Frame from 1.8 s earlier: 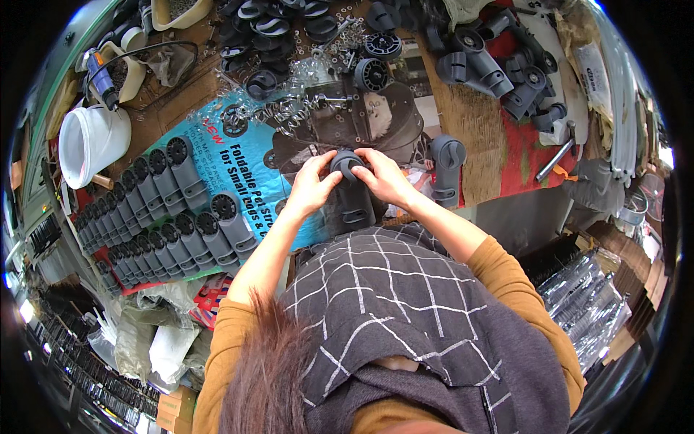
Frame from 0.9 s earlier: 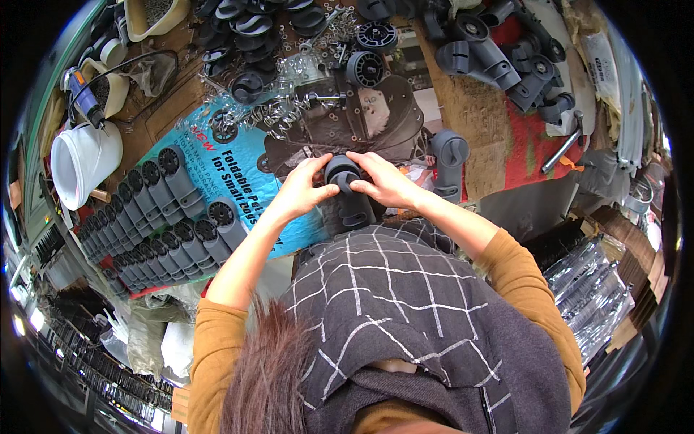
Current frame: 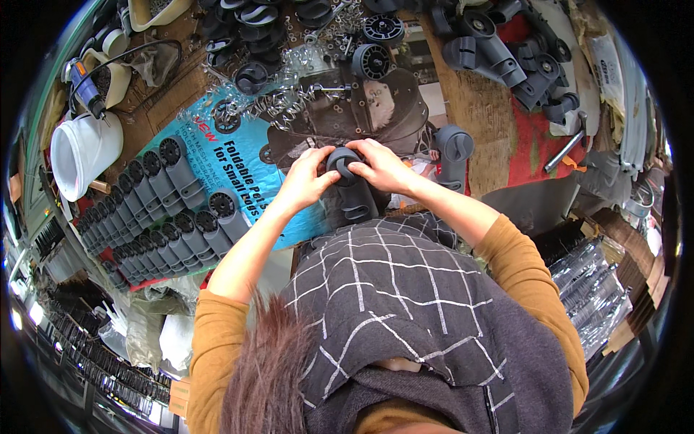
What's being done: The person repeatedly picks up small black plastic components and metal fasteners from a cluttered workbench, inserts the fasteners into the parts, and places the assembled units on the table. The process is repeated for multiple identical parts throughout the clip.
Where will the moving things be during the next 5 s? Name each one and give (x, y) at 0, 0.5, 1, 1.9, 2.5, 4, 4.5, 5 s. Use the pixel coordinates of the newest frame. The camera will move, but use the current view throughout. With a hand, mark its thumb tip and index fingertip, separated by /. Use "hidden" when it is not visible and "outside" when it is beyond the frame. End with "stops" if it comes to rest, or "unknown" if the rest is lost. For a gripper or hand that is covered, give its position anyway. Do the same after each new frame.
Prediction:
grey plastic joint housing: (352, 192) (353, 192) (336, 186) (375, 217) (380, 199) hidden hidden hidden
grey plastic joint housing: (493, 51) (493, 51) (493, 51) (493, 51) (493, 51) (493, 51) (487, 65) (362, 175)
round dark plastic knob cap: (345, 164) (344, 162) (335, 153) (385, 182) (401, 148) hidden hidden hidden
left hand: (337, 177)/(332, 148) (345, 180)/(330, 150) (277, 138)/(312, 125) (334, 155)/(371, 154) (405, 196)/(377, 141) (370, 169)/(370, 154) (367, 143)/(362, 133) (354, 153)/(351, 134)
right hand: (350, 167)/(348, 147) (343, 162)/(351, 146) (327, 215)/(335, 171) (379, 219)/(398, 197) (412, 185)/(415, 181) (492, 164)/(495, 161) (468, 92)/(500, 78) (331, 28)/(341, 21)

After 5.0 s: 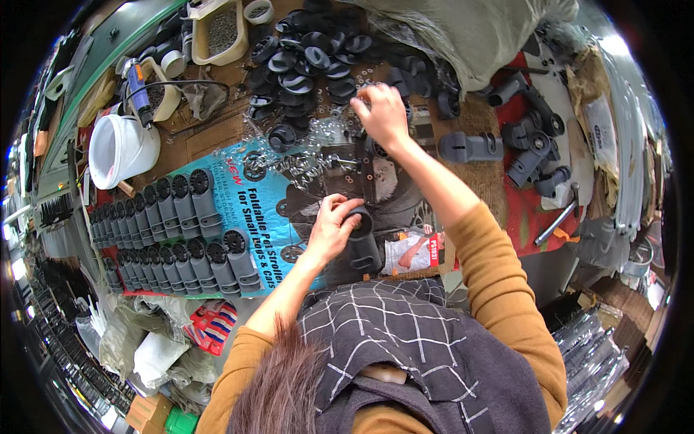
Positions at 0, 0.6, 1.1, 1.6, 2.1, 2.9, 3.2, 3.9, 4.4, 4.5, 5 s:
grey plastic joint housing: (361, 239) (355, 238) (357, 243) (358, 244) (360, 248) (352, 235) (352, 236) (377, 242) (421, 231) (448, 219) (449, 222)
round dark plastic knob cap: hidden (341, 155) (356, 219) (357, 219) (357, 223) (351, 201) (350, 205) (376, 203) (427, 206) (451, 197) (459, 204)
left hand: (358, 219)/(358, 202) (332, 155)/(326, 142) (348, 226)/(336, 221) (348, 223)/(344, 204) (351, 235)/(347, 209) (309, 195)/(332, 180) (298, 186)/(336, 185) (334, 188)/(359, 183) (401, 170)/(417, 187) (397, 171)/(407, 185) (368, 197)/(368, 191)
right hand: (354, 105)/(363, 100) (356, 163)/(354, 145) (366, 222)/(376, 216) (363, 222)/(366, 206) (361, 224)/(364, 209) (344, 252)/(348, 231) (343, 256)/(352, 231) (368, 222)/(387, 207) (404, 234)/(443, 206) (424, 223)/(463, 205) (476, 150)/(472, 126)

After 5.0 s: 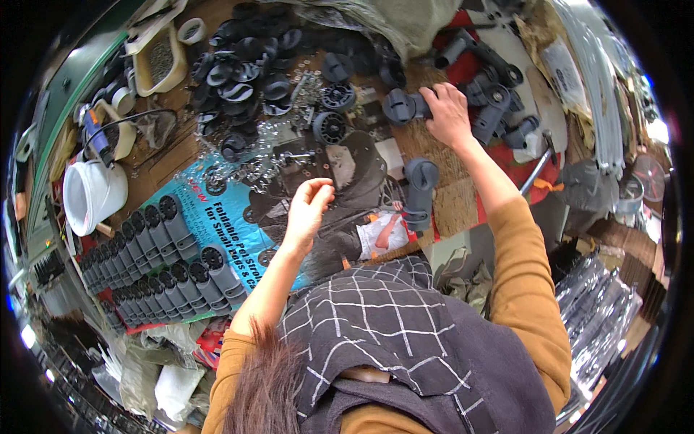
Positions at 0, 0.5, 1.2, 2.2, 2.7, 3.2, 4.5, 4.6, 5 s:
grey plastic joint housing: (414, 106) (325, 215) (328, 227) (330, 225) (331, 226) (331, 226) (340, 253) (339, 241) (347, 242)
round dark plastic knob cap: hidden hidden (329, 206) (326, 200) (326, 201) (324, 200) (339, 217) (337, 208) (348, 217)
left hand: (328, 186)/(328, 180) (326, 196)/(310, 185) (317, 205)/(312, 200) (319, 209)/(313, 186) (320, 212)/(315, 183) (323, 216)/(314, 189) (292, 194)/(329, 189) (285, 190)/(326, 185) (301, 199)/(334, 195)
right hand: (432, 117)/(423, 93) (292, 119)/(296, 108) (337, 201)/(341, 201) (333, 203)/(337, 188) (332, 204)/(333, 186) (326, 198)/(334, 184) (338, 218)/(352, 222) (337, 236)/(357, 218) (344, 270)/(358, 230)

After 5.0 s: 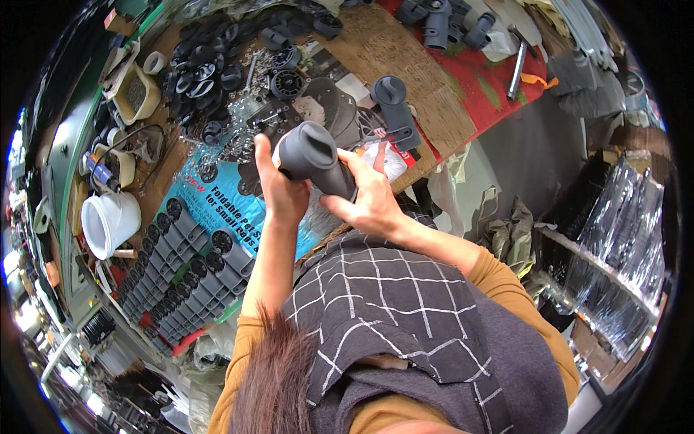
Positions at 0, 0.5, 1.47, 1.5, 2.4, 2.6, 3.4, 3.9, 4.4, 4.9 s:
grey plastic joint housing: (437, 24) (437, 24) hidden hidden (326, 164) (320, 173) (324, 179) (326, 180) (328, 183) (331, 182)
round dark plastic knob cap: (317, 144) (323, 128) hidden hidden hidden hidden hidden hidden hidden hidden
left hand: (267, 142)/(300, 132) (342, 162)/(299, 129) (338, 168)/(334, 152) (336, 167)/(333, 153) (297, 130)/(299, 130) (300, 147)/(301, 140) (306, 170)/(298, 170) (307, 170)/(296, 156) (311, 173)/(300, 154) (313, 179)/(303, 159)
right hand: (328, 196)/(332, 155) (390, 123)/(405, 102) (441, 202)/(453, 196) (444, 192)/(454, 187) (334, 151)/(333, 135) (257, 90)/(261, 82) (321, 158)/(330, 151) (316, 158)/(320, 146) stops

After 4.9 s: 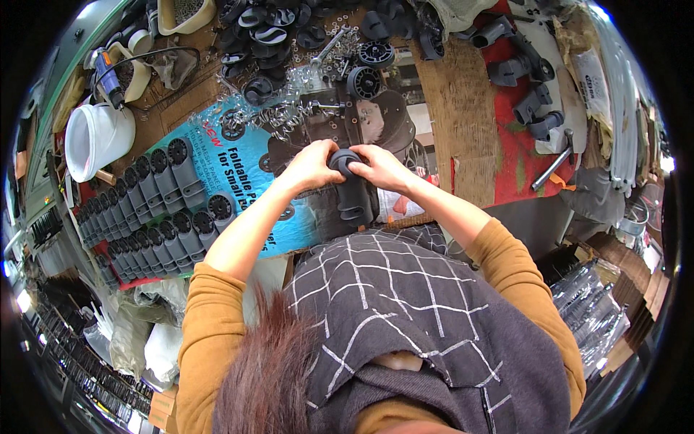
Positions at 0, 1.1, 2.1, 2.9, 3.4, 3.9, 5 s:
grey plastic joint housing: (352, 191) (357, 203) (365, 202) (371, 194) (371, 194) (371, 198) (368, 150)
round dark plastic knob cap: (345, 164) (346, 179) (353, 173) (366, 167) (366, 170) (366, 174) (370, 119)
left hand: (339, 182)/(335, 155) (346, 196)/(333, 172) (355, 197)/(353, 154) (359, 181)/(356, 155) (363, 185)/(355, 161) (361, 190)/(357, 164) (346, 115)/(349, 105)
right hand: (351, 167)/(351, 151) (347, 179)/(353, 167) (347, 181)/(364, 180) (371, 170)/(374, 157) (370, 170)/(373, 161) (370, 176)/(369, 162) (361, 177)/(369, 144)

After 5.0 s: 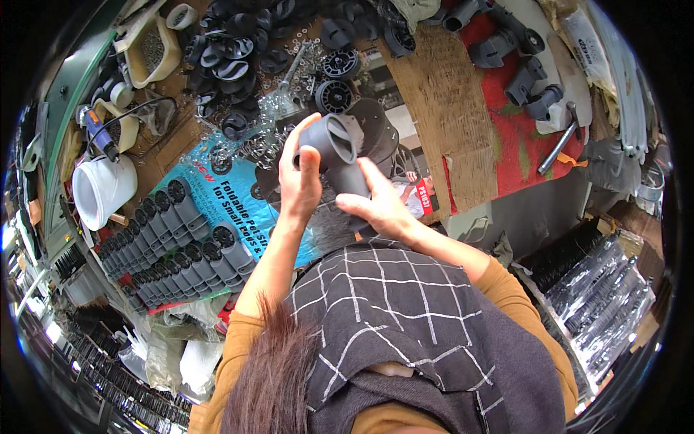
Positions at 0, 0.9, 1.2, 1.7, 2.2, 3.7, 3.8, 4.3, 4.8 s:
grey plastic joint housing: (342, 171) (342, 214) (351, 235) (330, 194) (433, 186) (378, 206) (381, 206) (371, 182) (366, 194)
round dark plastic knob cap: (339, 139) (347, 177) (356, 192) (324, 167) hidden (374, 182) (374, 182) (373, 138) (368, 161)
left hand: (306, 147)/(317, 128) (288, 156)/(327, 148) (298, 168)/(340, 160) (263, 143)/(310, 137) (365, 185)/(361, 162) (373, 198)/(363, 173) (375, 198)/(363, 173) (351, 144)/(351, 126) (310, 135)/(350, 130)
right hand: (339, 200)/(347, 161) (338, 210)/(360, 200) (353, 199)/(370, 195) (335, 240)/(350, 164) (447, 189)/(416, 182) (376, 183)/(380, 173) (373, 181)/(379, 171) (375, 205)/(364, 181) (364, 218)/(374, 180)

